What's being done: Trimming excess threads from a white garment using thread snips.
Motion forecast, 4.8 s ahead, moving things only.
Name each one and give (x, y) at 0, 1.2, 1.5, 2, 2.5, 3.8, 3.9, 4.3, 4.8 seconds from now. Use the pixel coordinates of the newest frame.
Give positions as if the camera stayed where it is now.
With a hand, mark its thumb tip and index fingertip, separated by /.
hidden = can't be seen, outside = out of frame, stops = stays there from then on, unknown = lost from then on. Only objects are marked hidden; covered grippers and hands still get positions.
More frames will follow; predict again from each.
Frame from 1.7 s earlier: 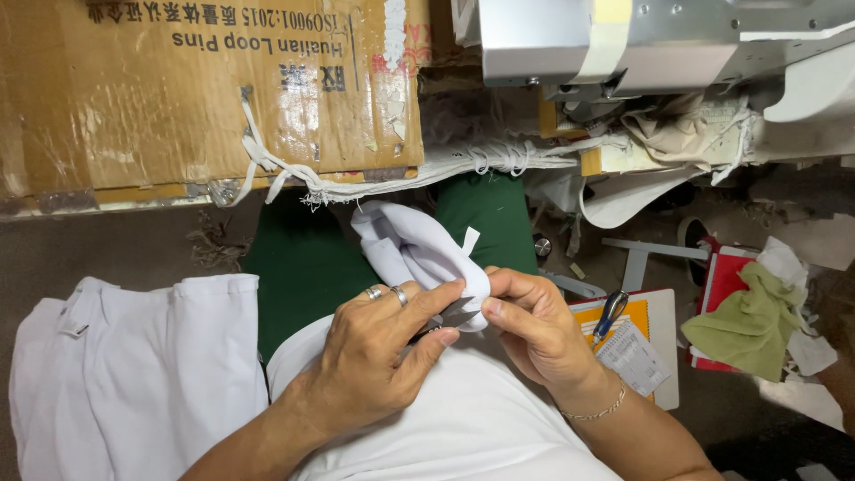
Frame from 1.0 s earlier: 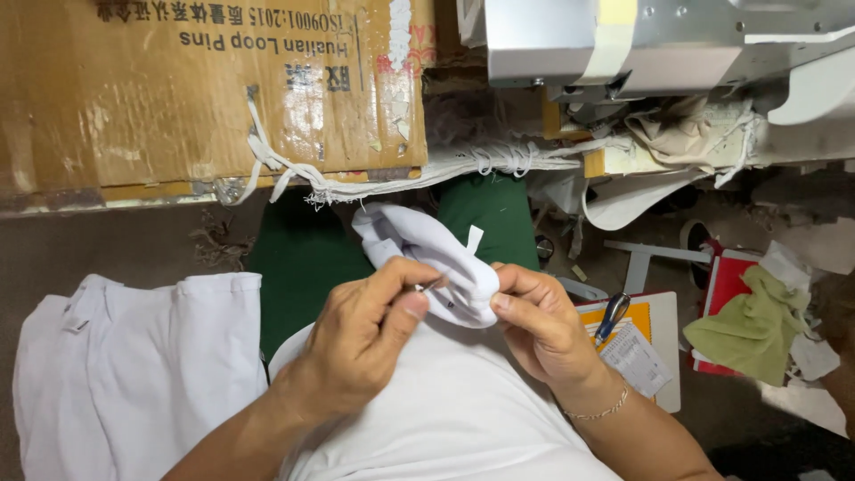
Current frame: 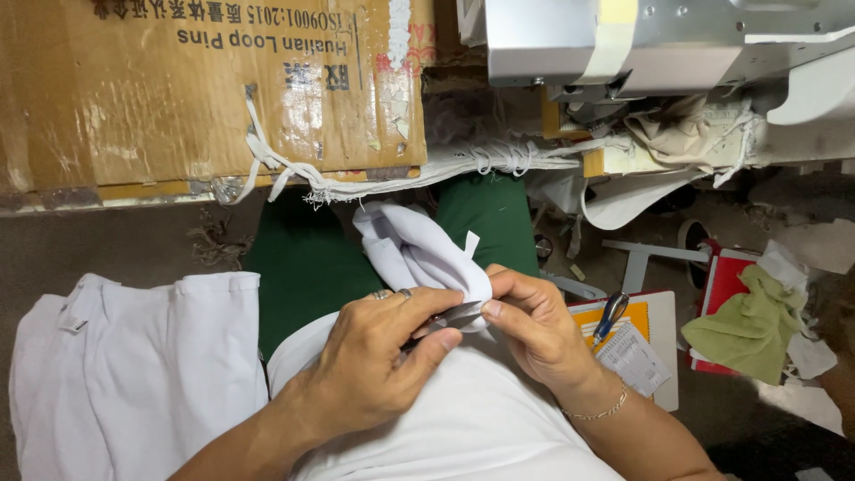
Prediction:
dark metal thread snips: (448, 318) (438, 289) (434, 311) (443, 291) (465, 314) (443, 314) stops
left hand: (454, 334)/(460, 299) (459, 314)/(445, 264) (458, 319)/(453, 280) (447, 297)/(450, 273) (453, 313)/(484, 282) (461, 318)/(455, 282) (463, 322)/(456, 286) (459, 322)/(455, 284) (455, 323)/(454, 293)

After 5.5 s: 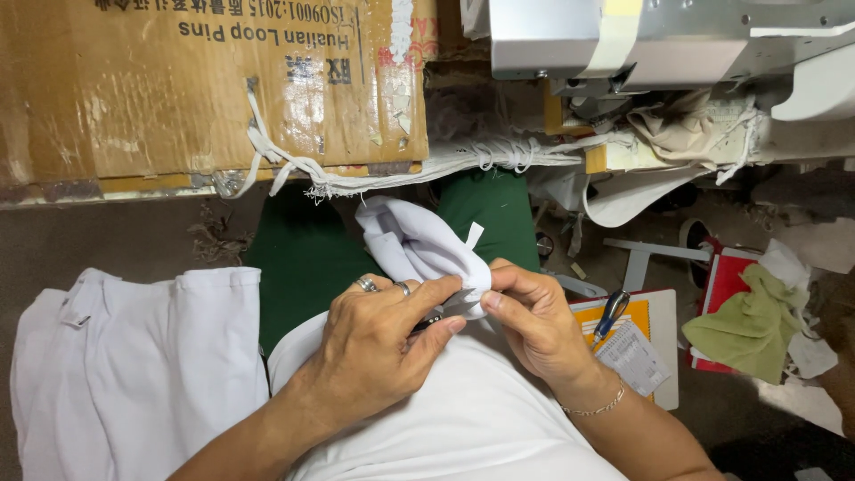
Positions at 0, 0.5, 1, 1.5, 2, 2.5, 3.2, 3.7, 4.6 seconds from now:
left hand: (459, 319)/(457, 284) (455, 316)/(458, 285) (455, 322)/(457, 286) (462, 324)/(454, 301) (457, 334)/(455, 295) (459, 331)/(458, 290) stops

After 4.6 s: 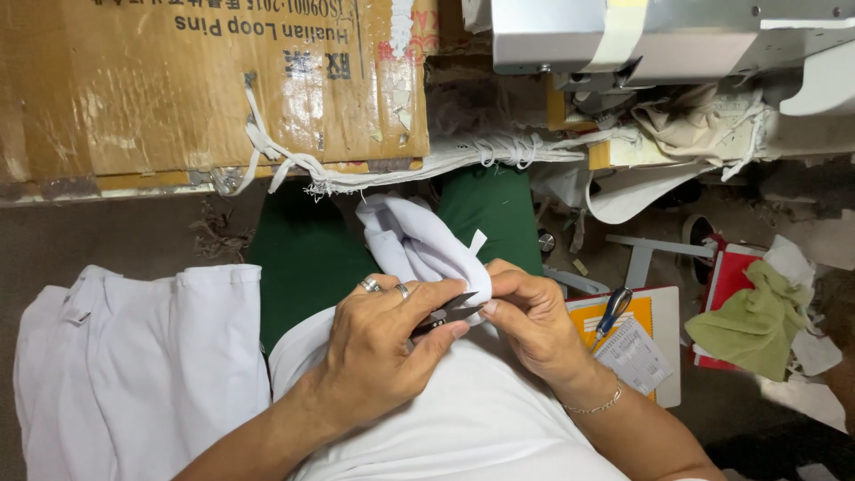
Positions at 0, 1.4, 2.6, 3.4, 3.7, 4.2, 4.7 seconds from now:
dark metal thread snips: (446, 314) (439, 319) (398, 293) (412, 279) (433, 291) (450, 292) (435, 280)
left hand: (465, 321)/(459, 286) (448, 317)/(454, 324) (436, 304)/(437, 272) (433, 272)/(429, 279) (458, 296)/(449, 289) (464, 299)/(457, 293) (450, 284)/(447, 285)
right hand: (483, 305)/(474, 298) (486, 298)/(486, 321) (491, 278)/(485, 293) (482, 278)/(473, 294) (486, 274)/(475, 292) (480, 275)/(472, 291) (472, 286)/(461, 287)

